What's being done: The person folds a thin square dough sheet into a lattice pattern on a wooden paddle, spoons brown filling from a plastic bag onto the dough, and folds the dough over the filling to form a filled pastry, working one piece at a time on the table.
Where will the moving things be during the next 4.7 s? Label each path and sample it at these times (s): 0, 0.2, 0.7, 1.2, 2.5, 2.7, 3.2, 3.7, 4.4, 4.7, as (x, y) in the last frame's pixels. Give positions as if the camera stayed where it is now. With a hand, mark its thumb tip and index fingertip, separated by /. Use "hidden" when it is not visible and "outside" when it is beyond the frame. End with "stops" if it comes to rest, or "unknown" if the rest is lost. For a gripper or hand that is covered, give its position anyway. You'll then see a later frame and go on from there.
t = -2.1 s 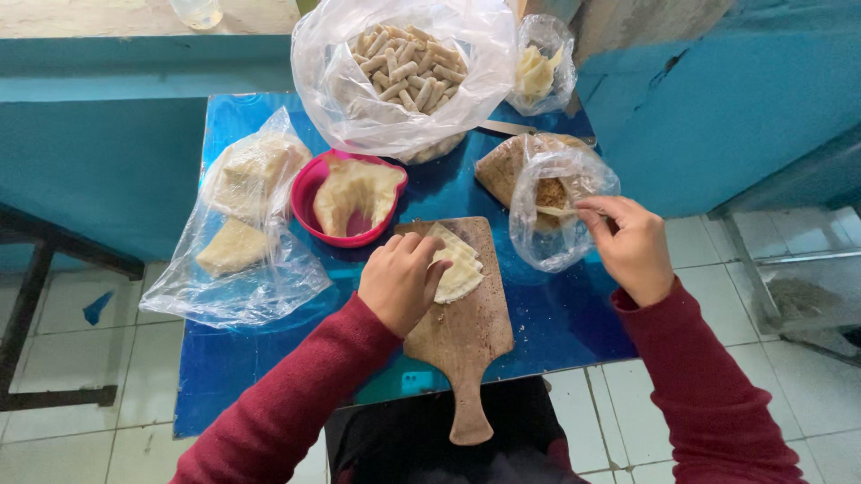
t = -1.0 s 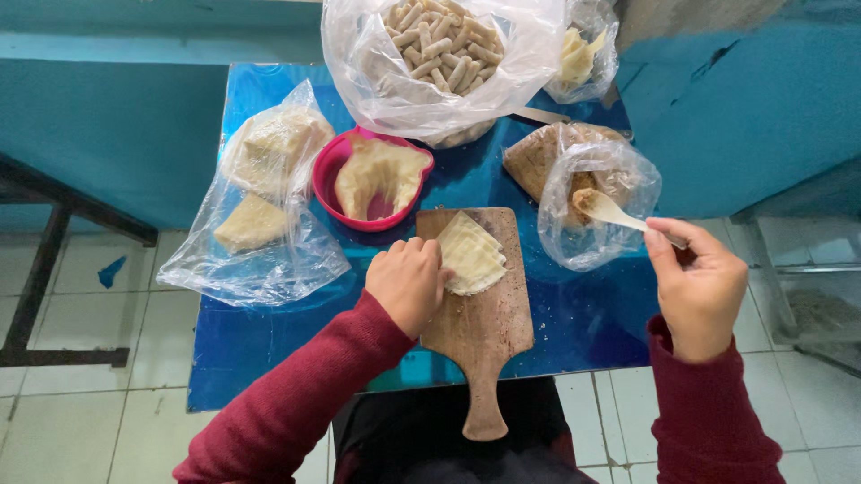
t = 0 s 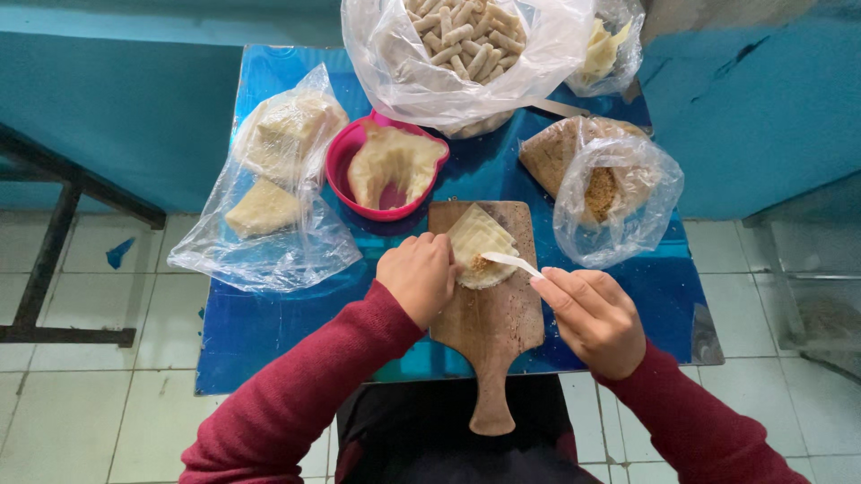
small cream plastic spoon: (519, 263) (539, 254) (609, 228) stops
left hand: (457, 270)/(442, 258) (460, 268)/(446, 258) (469, 266)/(466, 247) (481, 267)/(481, 241) (477, 276)/(489, 255) (475, 279)/(485, 267) (489, 286)/(481, 268) (480, 261)/(478, 249) (472, 251)/(470, 238) (469, 251)/(468, 237)
right hand: (560, 297)/(540, 275) (583, 290)/(572, 272) (604, 254)/(612, 240) (515, 268)/(525, 265) (502, 267)/(501, 255) (504, 270)/(499, 259) (503, 264)/(500, 259) (500, 258)/(505, 258) (488, 267)/(500, 256) (483, 267)/(501, 256)

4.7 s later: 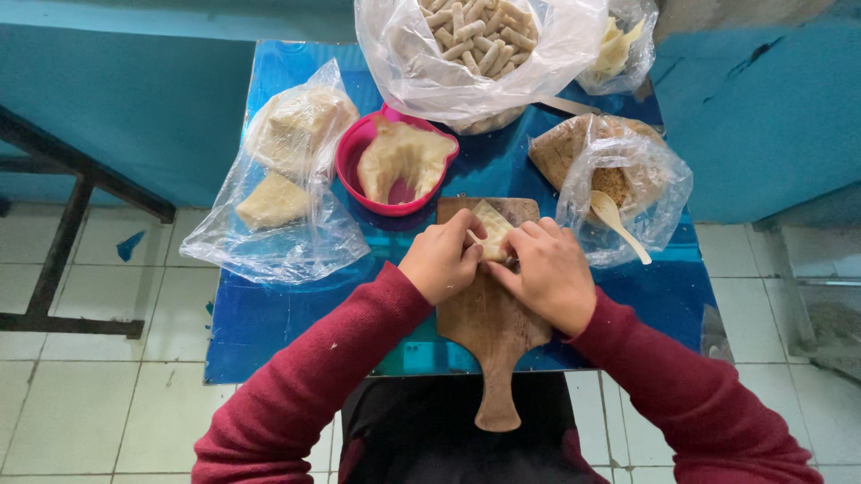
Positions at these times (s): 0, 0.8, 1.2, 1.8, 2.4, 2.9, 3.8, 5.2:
left hand: (477, 249)/(476, 234) (475, 245)/(475, 233) (484, 257)/(477, 237) (481, 277)/(481, 264) (477, 261)/(478, 258) (479, 267)/(481, 261) (474, 267)/(481, 257) (479, 249)/(474, 224)
right hand: (491, 265)/(509, 254) (495, 264)/(512, 256) (495, 261)/(510, 258) (507, 271)/(504, 265) (505, 266)/(507, 259) (507, 267)/(506, 261) (506, 259)/(504, 253) (513, 242)/(497, 225)

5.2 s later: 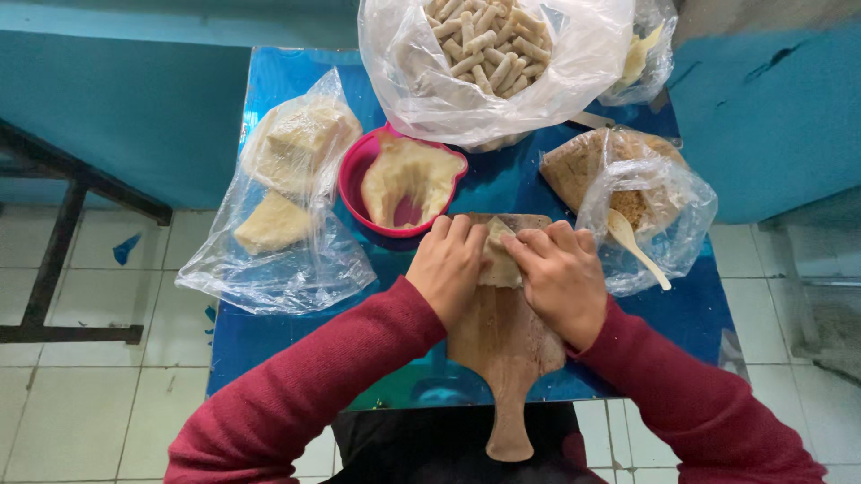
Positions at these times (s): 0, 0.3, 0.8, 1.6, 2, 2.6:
small cream plastic spoon: (636, 247) (636, 247) (636, 242) (639, 222) (648, 211) (643, 241)
thin pale dough wrapper: (498, 237) (511, 222) (548, 219) hidden hidden hidden
left hand: (486, 263)/(481, 238) (491, 254)/(494, 211) (512, 216)/(537, 191) (474, 256)/(462, 229) (471, 261)/(453, 250) (474, 259)/(459, 251)
right hand: (522, 258)/(506, 240) (534, 229)/(526, 210) (629, 246)/(639, 232) (627, 226)/(633, 213) (648, 208)/(643, 201) (678, 244)/(664, 234)

